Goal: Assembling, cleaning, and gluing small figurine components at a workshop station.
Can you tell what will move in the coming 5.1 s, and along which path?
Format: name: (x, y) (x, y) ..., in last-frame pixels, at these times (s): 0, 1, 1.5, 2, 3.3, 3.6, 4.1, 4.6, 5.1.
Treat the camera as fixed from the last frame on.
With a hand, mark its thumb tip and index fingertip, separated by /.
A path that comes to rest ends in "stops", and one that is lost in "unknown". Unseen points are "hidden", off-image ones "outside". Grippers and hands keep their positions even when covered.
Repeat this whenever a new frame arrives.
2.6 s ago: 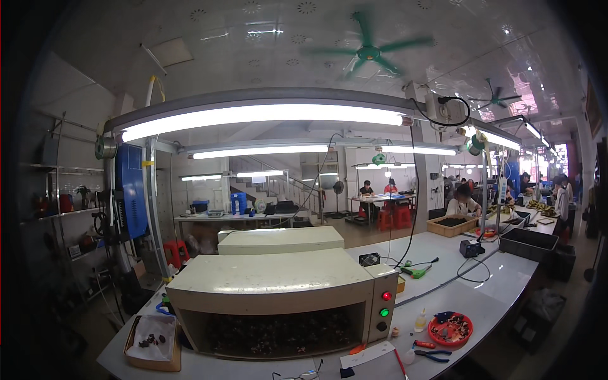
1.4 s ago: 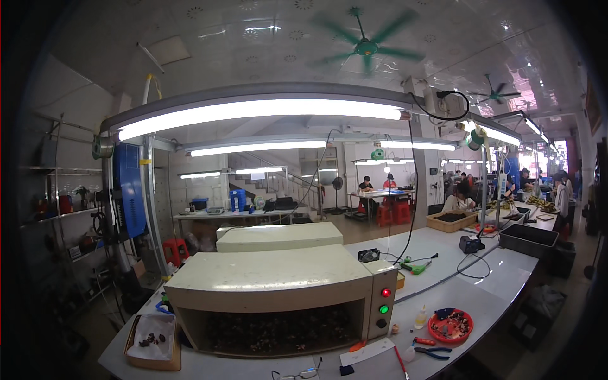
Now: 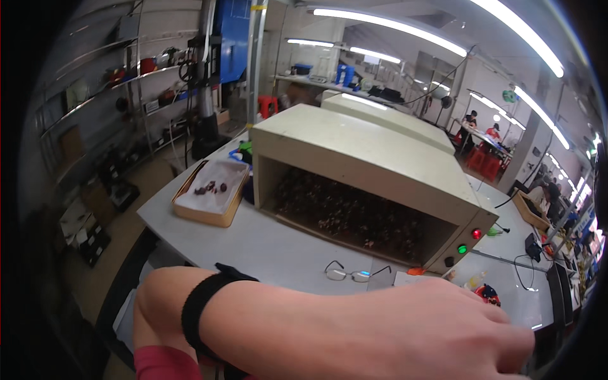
small clear bottle with white cap: hidden (345, 322) (336, 323) (331, 320) (223, 144) (209, 113) (237, 135) hidden hidden
left hand: outside outside (462, 374)/(476, 366) unknown
right hand: (337, 327)/(339, 320) (336, 329)/(339, 318) (335, 330)/(336, 319) (329, 327)/(329, 317) (220, 153)/(225, 136) (205, 118)/(209, 109) (232, 132)/(236, 134) (276, 122)/(276, 121) (282, 127)/(285, 126)

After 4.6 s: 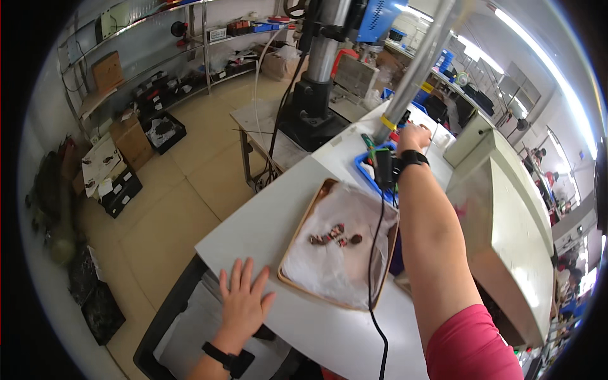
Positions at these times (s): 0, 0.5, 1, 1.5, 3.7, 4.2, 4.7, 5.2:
left hand: (271, 297)/(264, 272) (271, 306)/(263, 281) (270, 303)/(263, 280) (268, 295)/(263, 271) outside outside outside outside
right hand: (418, 126)/(416, 123) (411, 127)/(413, 125) (416, 130)/(425, 123) (422, 91)/(424, 91) outside outside outside outside

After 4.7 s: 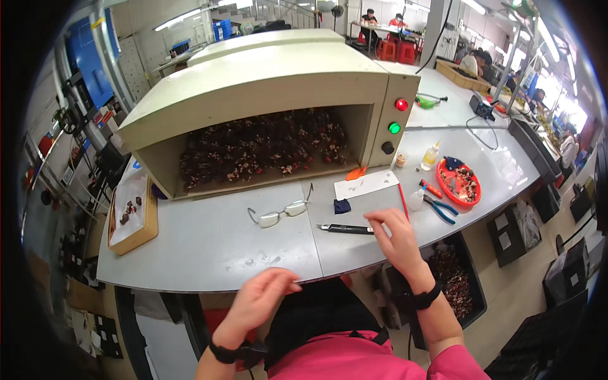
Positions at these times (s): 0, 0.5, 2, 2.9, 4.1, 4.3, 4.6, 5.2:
left hand: (287, 280)/(299, 279) (298, 260)/(312, 269) (297, 304)/(290, 285) (296, 241)/(288, 218) (282, 231)/(269, 207) (284, 235)/(271, 211) (288, 244)/(275, 220) (297, 286)/(285, 264)
right hand: (374, 223)/(370, 216) (354, 241)/(350, 230) (366, 235)/(366, 224) (359, 233)/(362, 223) stops

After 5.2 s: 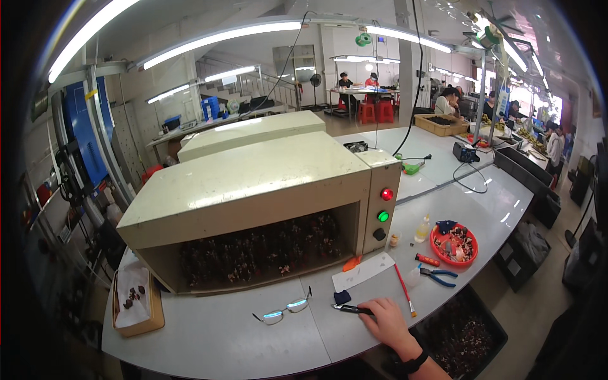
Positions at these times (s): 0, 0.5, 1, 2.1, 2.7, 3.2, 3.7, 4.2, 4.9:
black utility knife: (357, 310) (358, 311) (383, 295) stops
metal-framed eyeglasses: (285, 310) (285, 310) (285, 310) (287, 325) (368, 333) (335, 328) (339, 326) stops
left hand: (308, 368)/(294, 348) outside/(297, 362) (315, 379)/(301, 363) (252, 316)/(255, 320) (291, 362)/(286, 341) (286, 373)/(287, 371) outside/(274, 367) outside outside/(329, 371)
right hand: (364, 316)/(362, 308) (366, 317)/(363, 308) (387, 304)/(387, 296) (319, 317)/(317, 311) (378, 320)/(372, 318) (354, 321)/(346, 317) (359, 320)/(352, 317) stops

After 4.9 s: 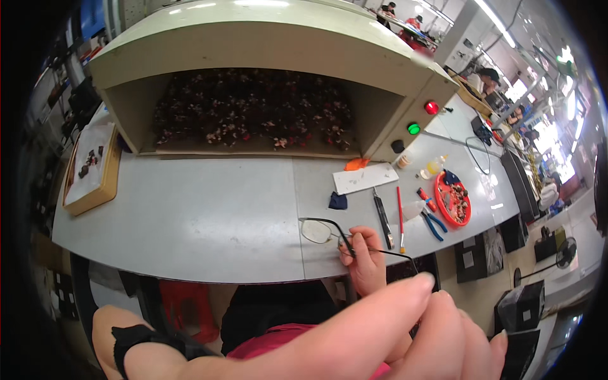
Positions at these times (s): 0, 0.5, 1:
metal-framed eyeglasses: (334, 237) (325, 238) (313, 237)
left hand: outside/(467, 340) outside unknown

